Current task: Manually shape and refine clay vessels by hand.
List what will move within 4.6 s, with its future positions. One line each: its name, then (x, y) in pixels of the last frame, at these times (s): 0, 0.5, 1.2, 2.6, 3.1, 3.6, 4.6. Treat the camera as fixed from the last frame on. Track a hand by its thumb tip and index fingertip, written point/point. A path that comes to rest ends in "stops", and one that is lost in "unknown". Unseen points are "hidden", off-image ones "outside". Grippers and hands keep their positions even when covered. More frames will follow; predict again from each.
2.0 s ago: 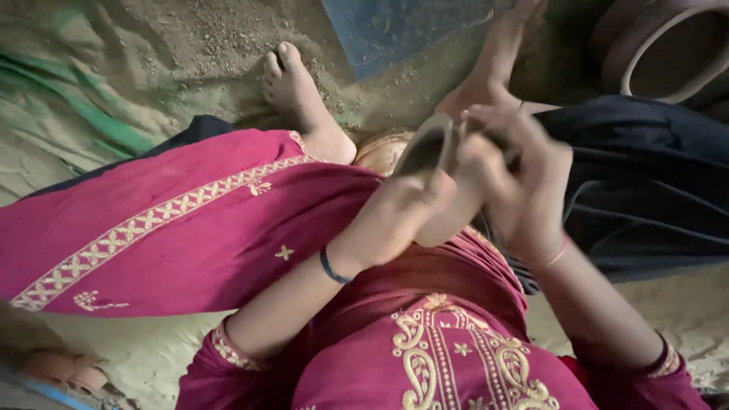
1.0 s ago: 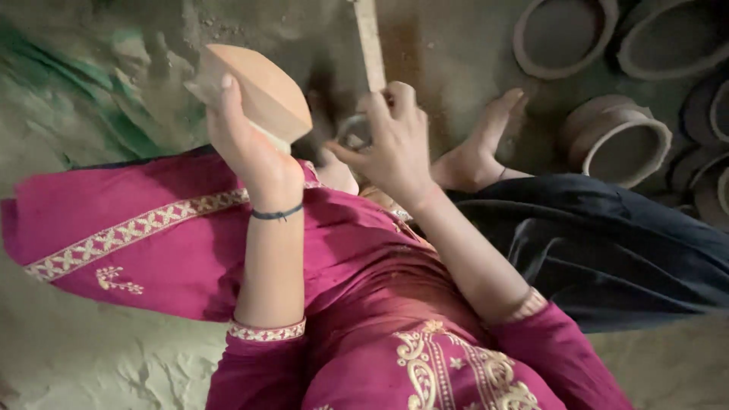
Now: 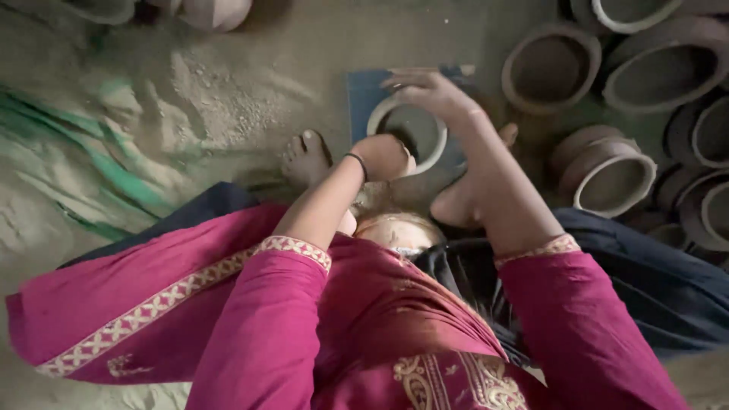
smooth clay pot: (407, 133) (407, 124) (413, 118) (401, 116) (394, 111) (394, 130) (393, 131)
left hand: (399, 159)/(397, 157) (418, 158)/(417, 158) (430, 143)/(426, 144) (432, 147)/(434, 141) (420, 141)/(425, 138) (427, 137)/(420, 111) (421, 155)/(424, 151)
right hand: (405, 86)/(391, 73) (458, 112)/(444, 95) (439, 117)/(440, 89) (378, 128)/(355, 122) (435, 150)/(436, 127) (463, 128)/(442, 109) (386, 117)/(380, 91)

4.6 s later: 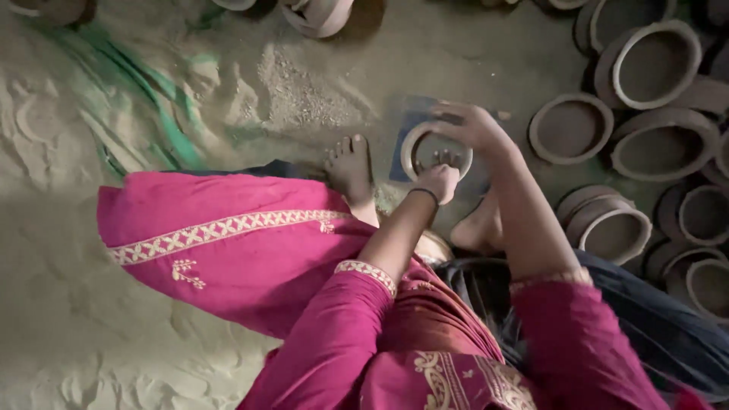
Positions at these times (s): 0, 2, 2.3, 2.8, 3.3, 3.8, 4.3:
smooth clay pot: (436, 153) hidden outside stops
metal scraping ring: hidden hidden hidden (619, 384) (505, 292) (562, 279) hidden
small clay pot: hidden (723, 324) (723, 324) (723, 324) (565, 289) (631, 289) hidden
right hand: (435, 137)/(433, 116) (581, 226)/(572, 222) outside (642, 379)/(637, 383) (529, 285)/(516, 279) (603, 282)/(582, 266) (563, 357)/(552, 322)

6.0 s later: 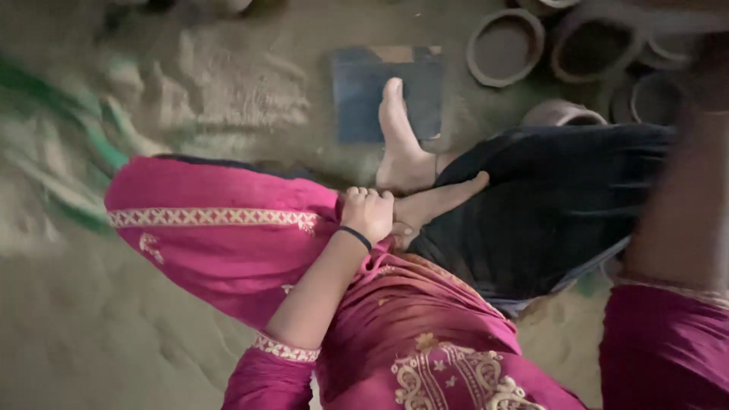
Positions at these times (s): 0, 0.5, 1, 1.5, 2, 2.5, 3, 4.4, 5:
metal scraping ring: hidden (456, 149) (447, 173) (454, 157) (457, 172) (457, 175) (465, 209) (502, 261) (486, 253)
rough-rimmed clay pot: hidden (486, 76) (453, 112) (460, 98) (444, 109) (439, 117) (404, 187) (407, 249) (408, 258)
left hand: (399, 221)/(380, 206) (431, 156)/(427, 154) (384, 151)/(394, 134) (386, 157)/(365, 166) (380, 156)/(363, 155) (415, 166)/(403, 120) (377, 154)/(381, 162) (367, 207)/(390, 209) (378, 208)/(405, 214)

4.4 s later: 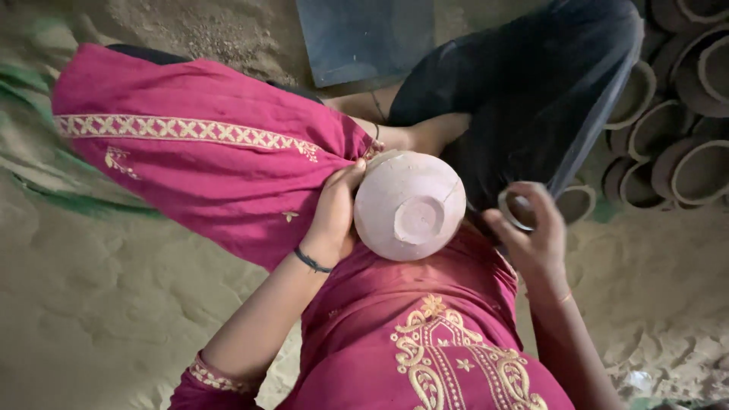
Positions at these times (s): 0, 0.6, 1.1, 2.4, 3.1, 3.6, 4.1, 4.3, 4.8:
metal scraping ring: (518, 210) (501, 211) (421, 141) (431, 80) (349, 41) outside outside outside outside
worn blue board: (367, 34) (367, 34) (367, 34) (367, 34) (367, 34) (367, 34) outside outside outside
rough-rimmed clay pot: (410, 205) (411, 217) (350, 212) (303, 199) (357, 199) (346, 199) (336, 214) (331, 220) (329, 220)
left hand: (360, 162)/(387, 161) (372, 165)/(404, 167) (296, 166)/(335, 163) (247, 190)/(273, 164) (296, 188)/(323, 170) (294, 179)/(320, 163) (298, 179)/(315, 172) (303, 181)/(321, 174) (255, 191)/(270, 184)
right hand: (486, 215)/(507, 196) (508, 233)/(502, 173) (411, 132)/(402, 128) (426, 94)/(435, 73) (345, 59)/(347, 25) outside outside outside outside

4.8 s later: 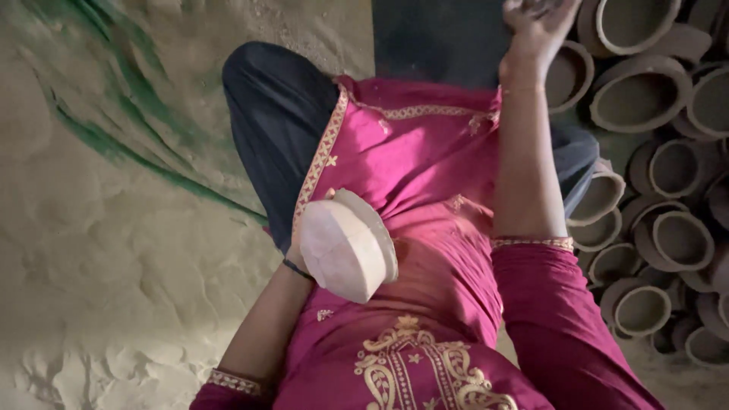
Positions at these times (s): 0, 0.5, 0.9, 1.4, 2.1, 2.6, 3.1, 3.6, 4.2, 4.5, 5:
metal scraping ring: (533, 7) (535, 90) (536, 142) (541, 124) (512, 125) (421, 201) (416, 199) (416, 209) (420, 206) (433, 201) (705, 198)
worn blue board: (439, 40) (444, 106) (448, 151) (452, 137) (452, 147) (459, 168) stops
rough-rimmed clay pot: (347, 246) (344, 250) (344, 262) (342, 264) (360, 269) (368, 273) (408, 260) (404, 276) (400, 267) (404, 275) (401, 287)
left hand: (291, 196)/(309, 196) (292, 198)/(310, 197) (307, 217)/(326, 218) (298, 227)/(318, 228) (294, 232)/(316, 231) (371, 227)/(397, 225) (374, 221)/(399, 220) (376, 228)/(398, 232) (375, 218)/(400, 224) (379, 224)/(403, 232) (380, 232)/(401, 241)

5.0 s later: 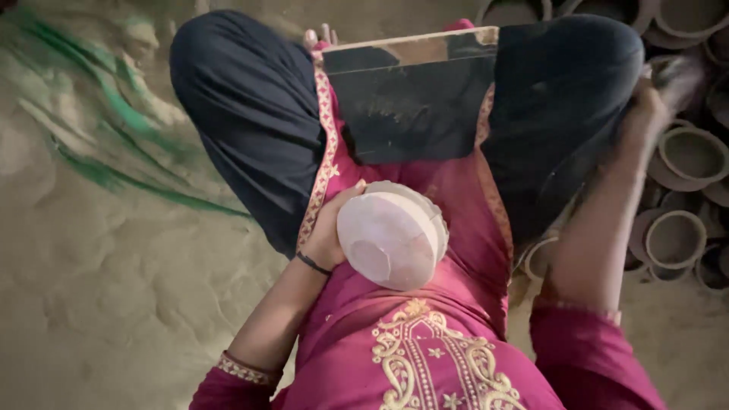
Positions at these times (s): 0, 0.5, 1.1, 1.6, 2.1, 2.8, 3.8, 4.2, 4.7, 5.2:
metal scraping ring: (679, 77) hidden hidden (696, 96) (435, 96) (508, 130) (460, 175) (480, 194) (459, 161) (476, 178)
worn blue board: (410, 97) (410, 97) (410, 97) (410, 97) (421, 91) (435, 91) stops
rough-rimmed clay pot: (391, 236) (385, 232) (385, 236) (386, 231) (386, 228) (426, 193) (425, 195) (436, 187) (429, 183) (431, 173)
left hand: (359, 184)/(382, 189) (351, 182)/(378, 185) (356, 181)/(381, 188) (354, 180)/(376, 185) (356, 176)/(380, 182) (387, 155)/(411, 164) (434, 148)/(437, 162) (432, 142)/(440, 161) (435, 155)/(445, 160) (418, 135)/(433, 148)
right hand: (641, 74)/(625, 78) (622, 83)/(610, 81) (605, 107)/(601, 97) (640, 104)/(720, 70) (430, 121)/(429, 71) (531, 131)/(500, 103) (449, 199)/(433, 169) (461, 198)/(465, 166) (448, 180)/(434, 150) (459, 183)/(467, 152)

